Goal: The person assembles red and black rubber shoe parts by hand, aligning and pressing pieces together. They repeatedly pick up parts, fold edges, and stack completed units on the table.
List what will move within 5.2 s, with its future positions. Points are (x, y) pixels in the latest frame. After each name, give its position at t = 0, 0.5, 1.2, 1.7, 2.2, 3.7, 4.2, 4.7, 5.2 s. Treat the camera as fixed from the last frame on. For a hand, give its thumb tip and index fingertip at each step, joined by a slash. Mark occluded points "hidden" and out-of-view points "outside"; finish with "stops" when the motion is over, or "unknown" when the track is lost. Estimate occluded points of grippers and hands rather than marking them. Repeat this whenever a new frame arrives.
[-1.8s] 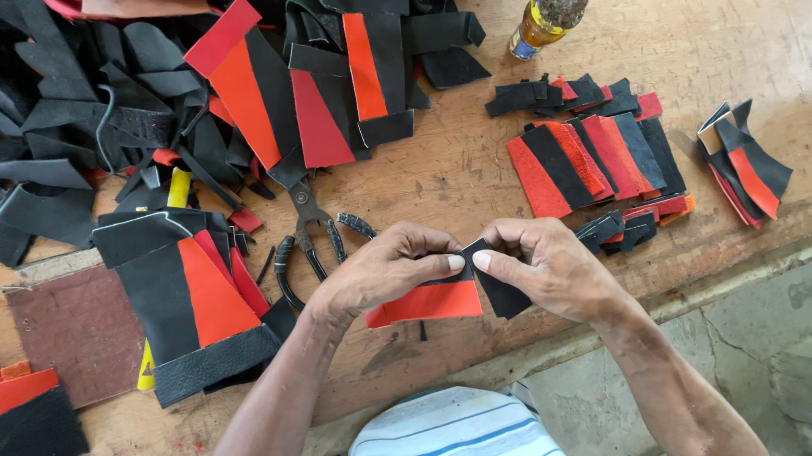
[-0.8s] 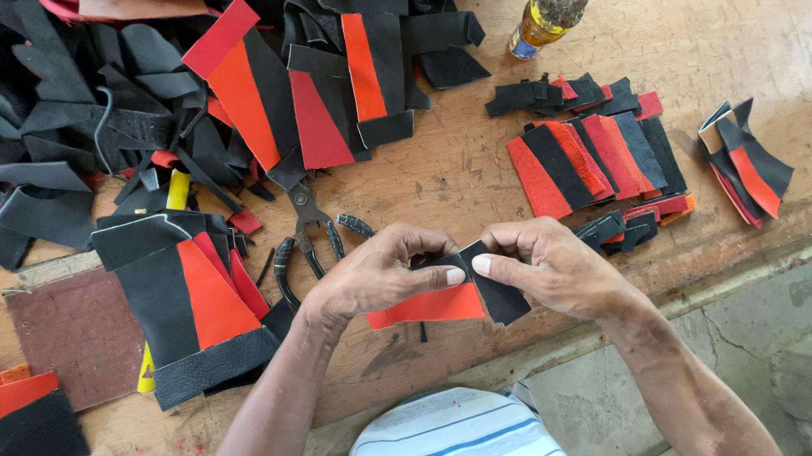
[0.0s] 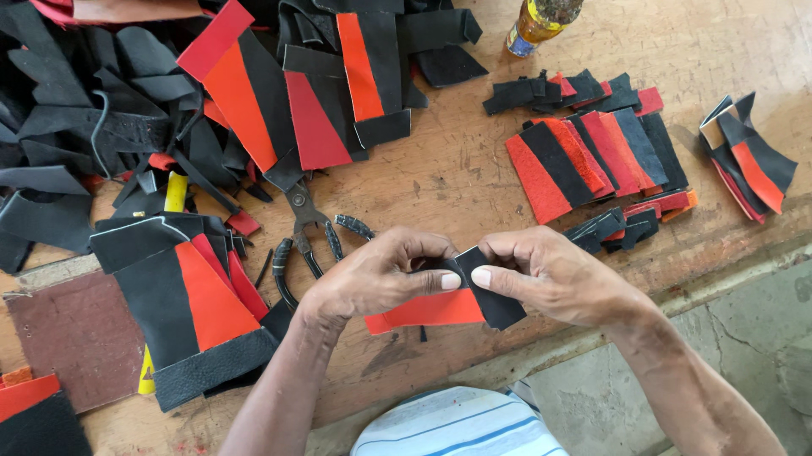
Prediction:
red and black shoe panel with red and black end strips: (441, 300) (440, 295) (440, 305) (440, 306) (432, 299) (462, 265) (462, 267) (465, 270) (460, 276)
left hand: (464, 285)/(458, 285) (461, 276)/(461, 275) (457, 301)/(456, 288) (449, 300)/(464, 279) (448, 286)/(460, 267) (425, 238)/(423, 212) (425, 240)/(421, 213) (429, 243)/(427, 215) (425, 248)/(433, 224)
right hand: (477, 276)/(468, 286) (471, 268)/(473, 280) (473, 285)/(480, 296) (475, 288)/(461, 295) (467, 276)/(475, 276) (441, 255)/(449, 238) (445, 242)/(447, 241) stops

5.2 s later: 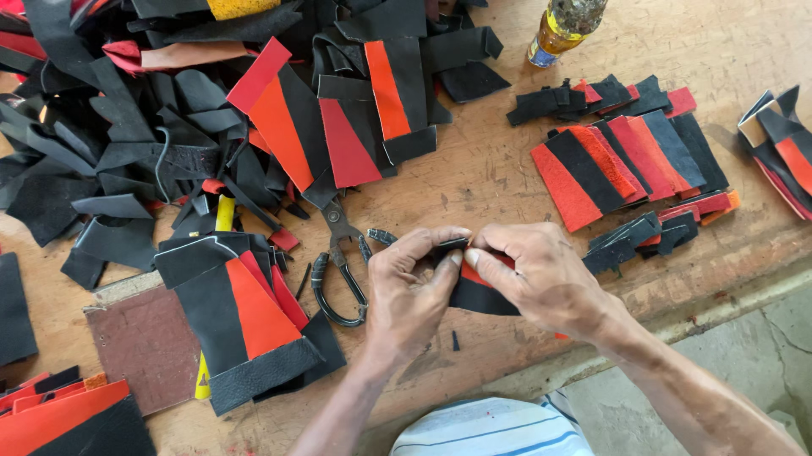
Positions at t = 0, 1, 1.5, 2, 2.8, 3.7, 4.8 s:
red and black shoe panel with red and black end strips: (490, 285) (434, 296) (219, 310) stops
tapered red and black shoe panel: (575, 180) (575, 180) (575, 180) (575, 180) (532, 193) (547, 201) (547, 201)
short black rectangular strip: hidden hidden hidden hidden hidden (560, 97) (487, 153)
left hand: (455, 259)/(462, 235) (389, 309)/(356, 250) (143, 335)/(65, 303) (462, 271)/(462, 230) (551, 192)/(521, 167) (559, 106)/(565, 75) (559, 211)/(581, 197)
right hand: (471, 255)/(476, 256) (425, 290)/(417, 279) (218, 344)/(207, 298) (532, 235)/(545, 204) (551, 224)/(563, 206) (607, 82)/(589, 60) (617, 72)/(606, 59)

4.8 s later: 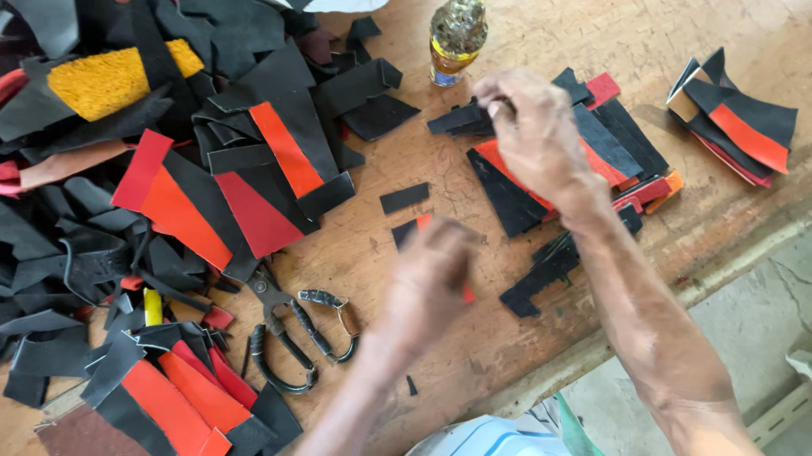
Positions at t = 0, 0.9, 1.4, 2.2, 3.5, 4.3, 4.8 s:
tapered red and black shoe panel: (419, 241) (419, 241) (419, 241) (390, 241) (369, 268) stops
short black rectangular strip: (405, 198) (405, 198) (405, 198) (405, 198) (384, 200) (383, 205) (380, 210)
black L-shaped strip: (529, 289) (509, 318) (463, 332) (435, 328) stops
left hand: (462, 258)/(477, 242) (484, 382)/(488, 358) (439, 365)/(420, 334) (389, 327)/(371, 303) (376, 275)/(361, 240) (377, 274)/(360, 240) (383, 268)/(341, 233)
right hand: (495, 100)/(479, 90) (577, 258)/(573, 224) (512, 292)/(509, 261) (398, 198)/(404, 167) (392, 200)/(392, 188) (392, 202)/(392, 191) (389, 207)/(386, 195)

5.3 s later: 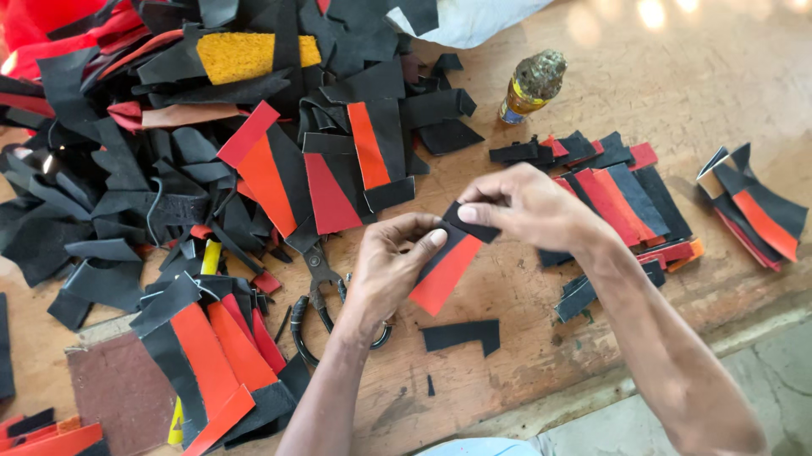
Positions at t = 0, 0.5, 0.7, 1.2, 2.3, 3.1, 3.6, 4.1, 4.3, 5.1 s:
tapered red and black shoe panel: (445, 266) (441, 292) (438, 298) (437, 296) (456, 270) (443, 255) (443, 260) (459, 280) (459, 274) (450, 274)
short black rectangular strip: (471, 222) (468, 253) (463, 258) (460, 259) (418, 217) (412, 207) (406, 213) (410, 258) (410, 253) (415, 232)
left hand: (446, 236)/(448, 227) (424, 238)/(455, 252) (386, 217)/(448, 254) (378, 213)/(444, 252) (425, 240)/(434, 228) (340, 199)/(398, 210) (354, 201)/(397, 210) (420, 253)/(420, 243) (416, 244)/(418, 237) (375, 211)/(402, 215)
right hand: (461, 216)/(459, 217) (466, 243)/(466, 241) (464, 246)/(463, 246) (464, 244)/(463, 246) (445, 251)/(440, 223) (453, 240)/(445, 233) (449, 244)/(442, 237) (435, 268)/(435, 259) (438, 268)/(440, 253) (440, 254)/(432, 241)

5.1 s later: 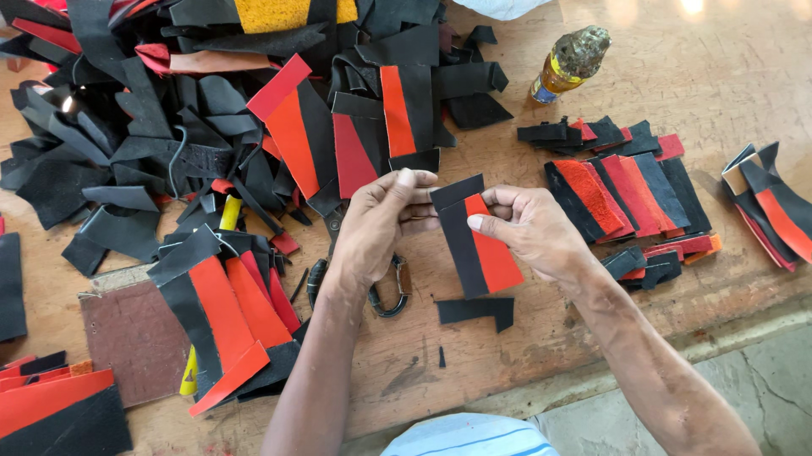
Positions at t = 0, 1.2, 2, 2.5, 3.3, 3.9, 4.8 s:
tapered red and black shoe panel: (477, 244) (500, 249) (507, 253) (507, 256) (511, 259) (506, 264) (505, 268)
short black rectangular strip: (457, 191) (457, 202) (459, 210) (457, 212) (462, 220) (459, 216) (462, 222)
left hand: (412, 171)/(436, 179) (452, 215)/(449, 194) (459, 222)/(456, 200) (458, 227)/(454, 204) (467, 235)/(463, 206) (464, 223)/(457, 196) (467, 231)/(469, 212)
right hand: (471, 222)/(462, 210) (473, 227)/(477, 220) (476, 232)/(476, 228) (476, 233)/(478, 231) (474, 238)/(478, 233) (481, 227)/(482, 227) (478, 228)/(479, 228)

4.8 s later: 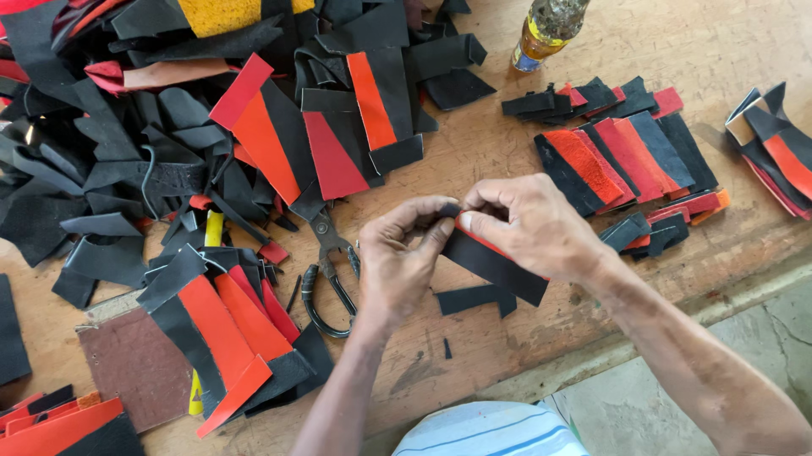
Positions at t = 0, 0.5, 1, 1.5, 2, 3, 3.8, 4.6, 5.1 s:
tapered red and black shoe panel: (497, 257) (459, 263) (462, 260) (460, 258) (465, 246) (478, 261) (458, 219) stops
short black rectangular strip: (448, 214) (453, 209) (454, 204) (463, 200) (471, 182) (461, 194) (448, 164) stops
black L-shaped strip: (477, 298) (477, 298) (477, 298) (477, 298) (477, 298) (477, 298) (477, 298) (501, 229) (509, 229)
left hand: (452, 224)/(453, 203) (442, 229)/(420, 183) (445, 233)/(423, 182) (442, 233)/(426, 185) (430, 219)/(438, 201) (440, 223)/(441, 221) (431, 224)/(414, 187) (442, 242)/(431, 203) (450, 237)/(436, 201)
right hand: (464, 219)/(466, 219) (472, 224)/(463, 213) (474, 211)/(462, 211) (477, 210)/(465, 202) (473, 191)/(466, 193) (463, 191)/(458, 200) (505, 319)/(522, 261) (491, 294)/(514, 248) (491, 296)/(517, 243)

